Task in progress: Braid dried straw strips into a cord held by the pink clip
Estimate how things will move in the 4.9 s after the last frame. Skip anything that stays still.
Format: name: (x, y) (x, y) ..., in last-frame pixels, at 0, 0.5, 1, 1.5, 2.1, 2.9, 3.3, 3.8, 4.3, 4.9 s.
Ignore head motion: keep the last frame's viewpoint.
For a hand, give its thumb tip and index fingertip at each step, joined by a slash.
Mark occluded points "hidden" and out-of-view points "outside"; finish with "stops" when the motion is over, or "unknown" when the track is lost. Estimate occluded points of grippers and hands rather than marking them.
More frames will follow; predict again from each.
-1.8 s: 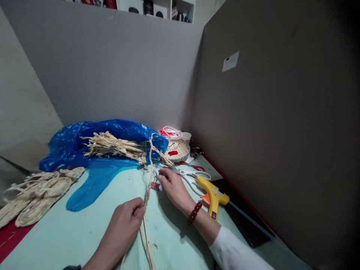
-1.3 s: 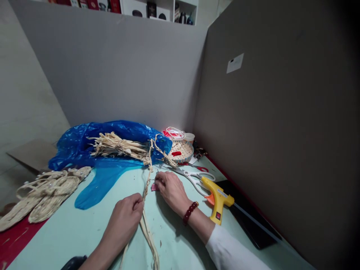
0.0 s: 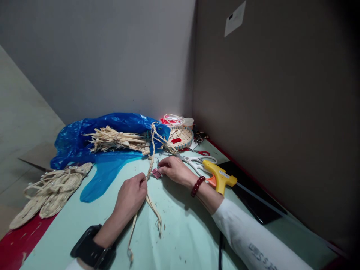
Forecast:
braided straw cord: (149, 173) (149, 172) (149, 172) (151, 172) (151, 173) (152, 186) (155, 186) (157, 187) (158, 186) (159, 185)
left hand: (144, 180)/(146, 188) (144, 180)/(146, 187) (143, 180)/(146, 186) (145, 179)/(148, 181) (147, 180)/(150, 185) (154, 187)/(151, 196) (161, 187)/(157, 195) (156, 190)/(154, 200) (162, 210)/(170, 207) (166, 187)/(161, 196)
right hand: (159, 170)/(158, 174) (155, 172)/(161, 175) (160, 173)/(159, 172) (165, 170)/(161, 175) (159, 171)/(159, 170) (157, 187)/(158, 194) (161, 190)/(159, 196) (162, 188)/(160, 197) (162, 190)/(159, 198) (163, 191)/(158, 196)

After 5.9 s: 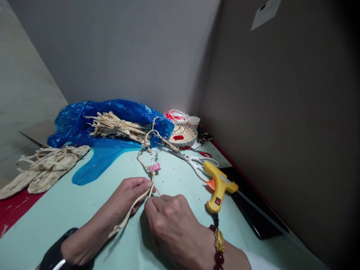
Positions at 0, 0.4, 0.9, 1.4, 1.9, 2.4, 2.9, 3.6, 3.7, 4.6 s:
left hand: (156, 183)/(153, 195) (159, 188)/(152, 195) (154, 189)/(148, 197) (160, 209)/(168, 214) (162, 208)/(166, 214) (163, 190)/(157, 196) (162, 187)/(155, 194) (157, 189)/(151, 197) (157, 189)/(149, 197) (158, 192)/(150, 202)
right hand: (155, 219)/(149, 218) (159, 185)/(153, 180) (158, 186)/(157, 194) (159, 187)/(155, 193) (158, 192)/(155, 196) (161, 190)/(156, 196) (166, 192)/(162, 195) (157, 231)/(152, 225) (157, 233)/(152, 226) (164, 194)/(158, 200)

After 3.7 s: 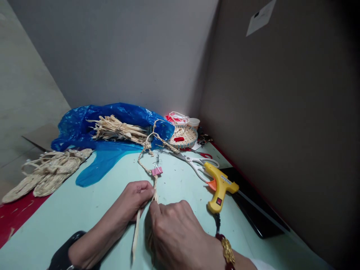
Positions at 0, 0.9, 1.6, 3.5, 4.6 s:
left hand: (159, 190)/(151, 198) (159, 193)/(152, 204) (154, 190)/(149, 205) unknown
right hand: (159, 234)/(154, 227) (165, 195)/(159, 201) (161, 192)/(159, 199) (146, 226)/(146, 221) (156, 192)/(157, 199)

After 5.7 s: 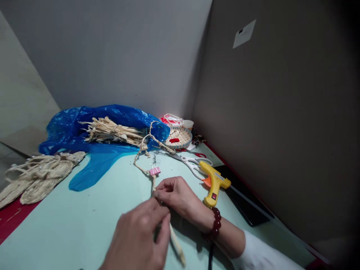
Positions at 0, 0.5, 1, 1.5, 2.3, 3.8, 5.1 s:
left hand: (163, 215)/(168, 226) (161, 195)/(157, 203) (158, 194)/(155, 203) (153, 197)/(148, 204) (157, 199)/(150, 205) (161, 198)/(154, 207) (158, 199)/(152, 208)
right hand: (154, 196)/(154, 198) (158, 195)/(154, 199) (158, 196)/(159, 200) (154, 220)/(150, 222) (156, 197)/(155, 203) (156, 199)/(152, 204) (157, 193)/(157, 193)

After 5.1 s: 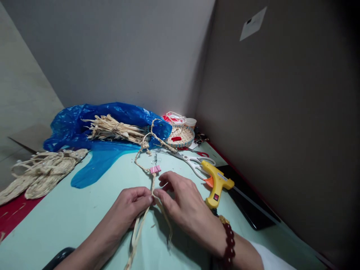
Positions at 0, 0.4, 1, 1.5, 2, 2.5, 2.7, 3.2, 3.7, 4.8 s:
right hand: (157, 192)/(157, 192) (156, 197)/(158, 208) (158, 198)/(156, 207) (154, 196)/(149, 201) (159, 199)/(161, 214) (149, 220)/(148, 225) (147, 225)/(144, 224) (152, 203)/(149, 212) (153, 198)/(153, 206) (153, 203)/(153, 206)

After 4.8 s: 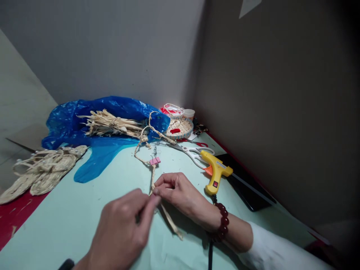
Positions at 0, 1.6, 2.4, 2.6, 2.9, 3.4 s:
left hand: (156, 200)/(152, 214) (152, 196)/(148, 203) (156, 200)/(150, 214) (162, 217)/(159, 229) (163, 212)/(159, 224) (159, 192)/(156, 200)

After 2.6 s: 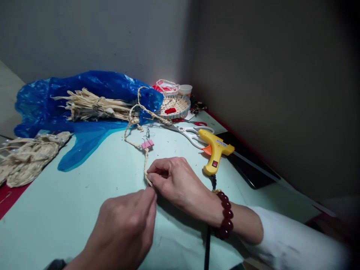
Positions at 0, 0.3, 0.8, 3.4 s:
braided straw cord: (146, 164) (145, 164) (146, 161) (132, 124)
left hand: (155, 202)/(153, 213) (155, 197)/(152, 208) (150, 176)/(148, 185) unknown
right hand: (156, 176)/(150, 186) (146, 181)/(146, 185) (147, 178)/(142, 179) unknown

